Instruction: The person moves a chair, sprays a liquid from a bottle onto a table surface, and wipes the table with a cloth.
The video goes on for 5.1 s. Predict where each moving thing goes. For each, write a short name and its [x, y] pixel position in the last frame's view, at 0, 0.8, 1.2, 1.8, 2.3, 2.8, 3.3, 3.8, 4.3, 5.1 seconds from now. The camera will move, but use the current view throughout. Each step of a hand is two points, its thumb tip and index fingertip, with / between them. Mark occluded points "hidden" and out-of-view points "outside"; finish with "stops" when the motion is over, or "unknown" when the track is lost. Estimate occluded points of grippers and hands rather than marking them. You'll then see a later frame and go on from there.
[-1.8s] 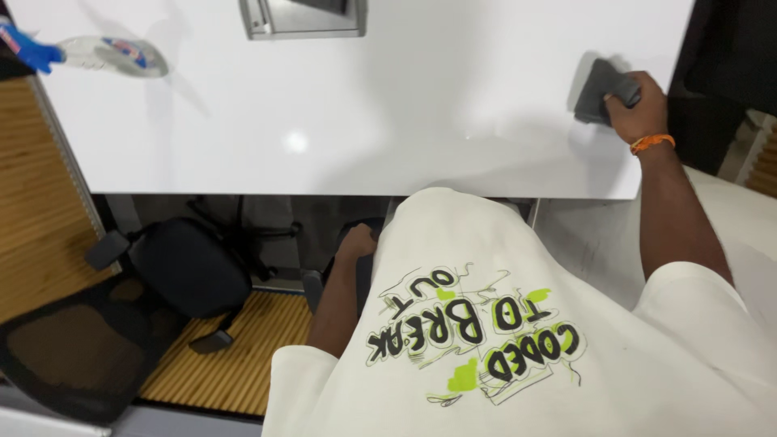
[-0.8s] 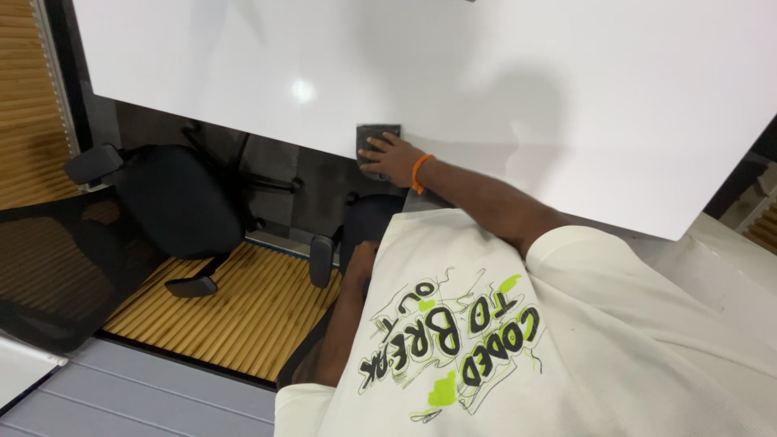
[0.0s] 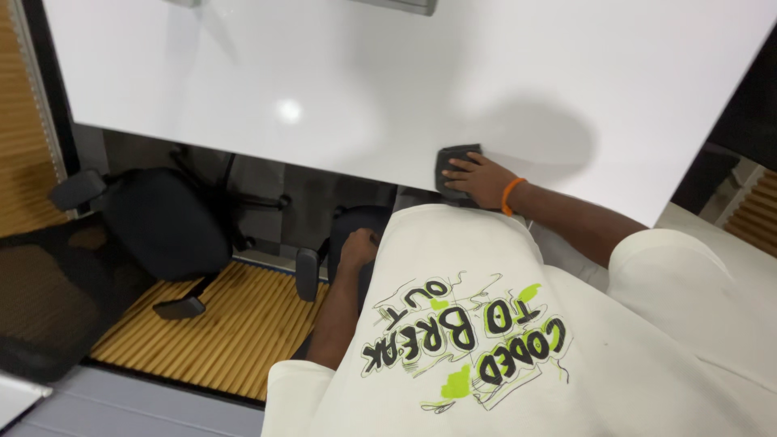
dark grey cloth: [456, 169] [621, 144] [658, 120] [660, 1] outside [456, 0] outside [740, 68] [672, 185] [510, 203]
left hand: [377, 244]/[377, 240] [420, 219]/[417, 213] [426, 218]/[423, 212] [422, 251]/[415, 247] [426, 278]/[418, 275] [420, 273]/[415, 268] [421, 253]/[414, 248] [418, 244]/[417, 238] [409, 233]/[409, 224] [400, 270]/[399, 260]
right hand: [470, 194]/[447, 184] [617, 174]/[621, 141] [646, 135]/[669, 104] [615, 10]/outside [470, 16]/outside [461, 46]/[440, 10] [635, 29]/outside [712, 89]/[767, 63] [642, 195]/[685, 185] [505, 227]/[510, 200]

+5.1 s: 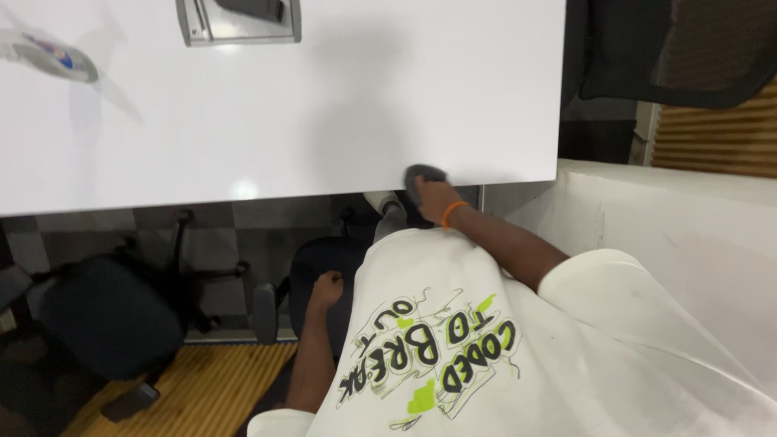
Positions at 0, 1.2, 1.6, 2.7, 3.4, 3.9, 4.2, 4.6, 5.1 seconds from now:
dark grey cloth: [421, 181] [447, 169] [448, 208] [480, 308] [486, 311] [487, 322] [482, 328] [489, 323] [437, 293]
black mesh-back office chair: [308, 303] [308, 303] [308, 303] [326, 397] [329, 360] [338, 346] [341, 337] [340, 327] [333, 307]
left hand: [342, 278]/[340, 270] [431, 336]/[425, 340] [404, 372]/[398, 379] outside outside [375, 415]/[378, 417] [365, 421]/[354, 415] [337, 419]/[314, 416] [352, 407]/[350, 408]
right hand: [424, 205]/[421, 179] [450, 165]/[449, 162] [449, 207]/[444, 202] [475, 306]/[477, 301] [480, 311]/[479, 303] [482, 327]/[481, 316] [480, 333]/[479, 311] [485, 329]/[481, 314] [441, 299]/[437, 281]

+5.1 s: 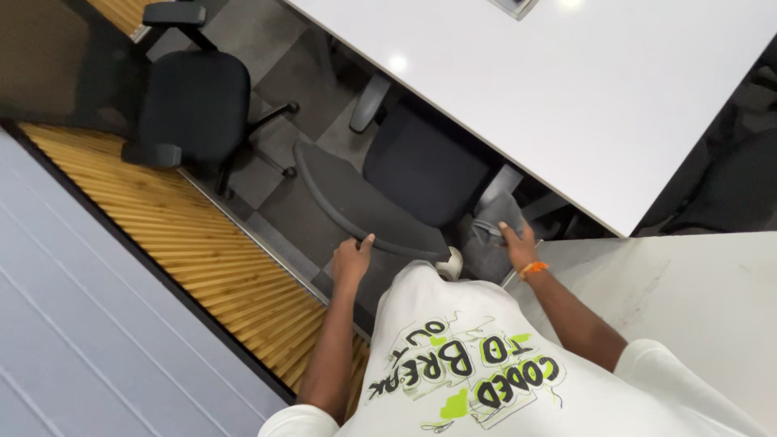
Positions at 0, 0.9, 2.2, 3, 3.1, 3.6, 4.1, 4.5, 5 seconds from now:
dark grey cloth: [498, 221] [439, 213] [523, 230] [519, 229] [517, 229] [447, 199] [309, 137] [343, 178] [291, 109]
black mesh-back office chair: [403, 178] [404, 182] [455, 202] stops
left hand: [372, 236]/[360, 246] [317, 151]/[301, 136] [395, 168]/[388, 137] [376, 175]/[365, 145] [352, 197]/[346, 169] [276, 241]/[269, 233] [207, 174]/[207, 167] [152, 141]/[153, 140] [3, 51]/outside
right hand: [501, 223]/[502, 215] [437, 215]/[449, 213] [516, 232]/[529, 232] [514, 232]/[532, 236] [513, 232]/[529, 236] [444, 206]/[466, 200] [308, 149]/[322, 130] [334, 175]/[359, 172] [283, 106]/[304, 101]

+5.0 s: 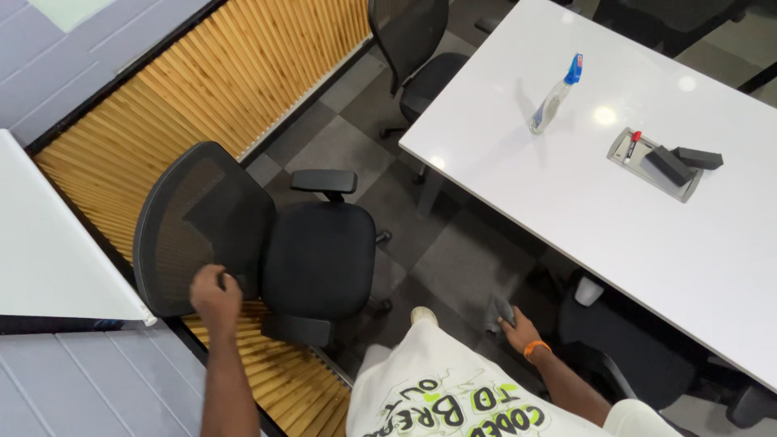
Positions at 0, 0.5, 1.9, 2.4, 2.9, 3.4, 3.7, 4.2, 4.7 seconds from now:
dark grey cloth: [499, 314] [498, 371] [496, 425] outside outside outside outside outside [530, 421]
black mesh-back office chair: [273, 252] [275, 252] [310, 261] [336, 276] [351, 270] [353, 266] [365, 257] [390, 260] [429, 275]
left hand: [226, 277]/[219, 269] [160, 233]/[120, 226] [209, 233]/[205, 208] [255, 245]/[250, 219] [280, 244]/[263, 218] [273, 254]/[257, 227] [289, 245]/[272, 222] [342, 286]/[319, 281] [423, 347]/[412, 354]
right hand: [496, 314]/[508, 302] [494, 366]/[517, 360] [493, 422]/[518, 417] outside outside outside outside outside [529, 422]/[548, 416]

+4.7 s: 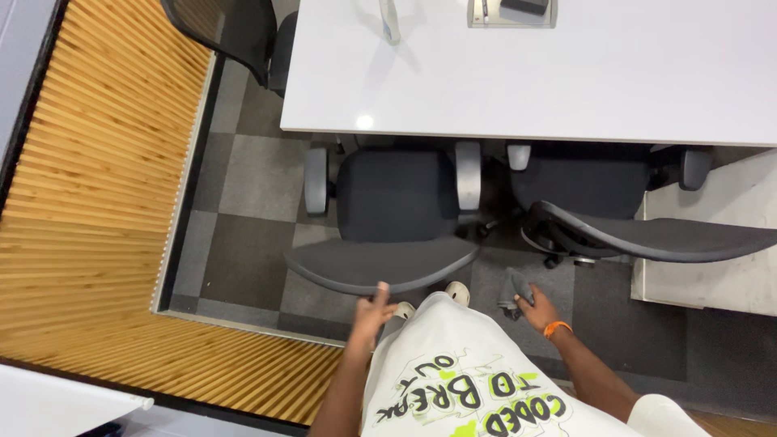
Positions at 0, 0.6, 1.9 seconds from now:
dark grey cloth: [515, 293] [501, 229] [429, 227]
black mesh-back office chair: [391, 225] [384, 225] [371, 204]
left hand: [387, 289]/[385, 300] [329, 269]/[338, 275] [327, 220]/[333, 227]
right hand: [512, 294]/[528, 279] [499, 249]/[525, 234] [430, 237]/[445, 220]

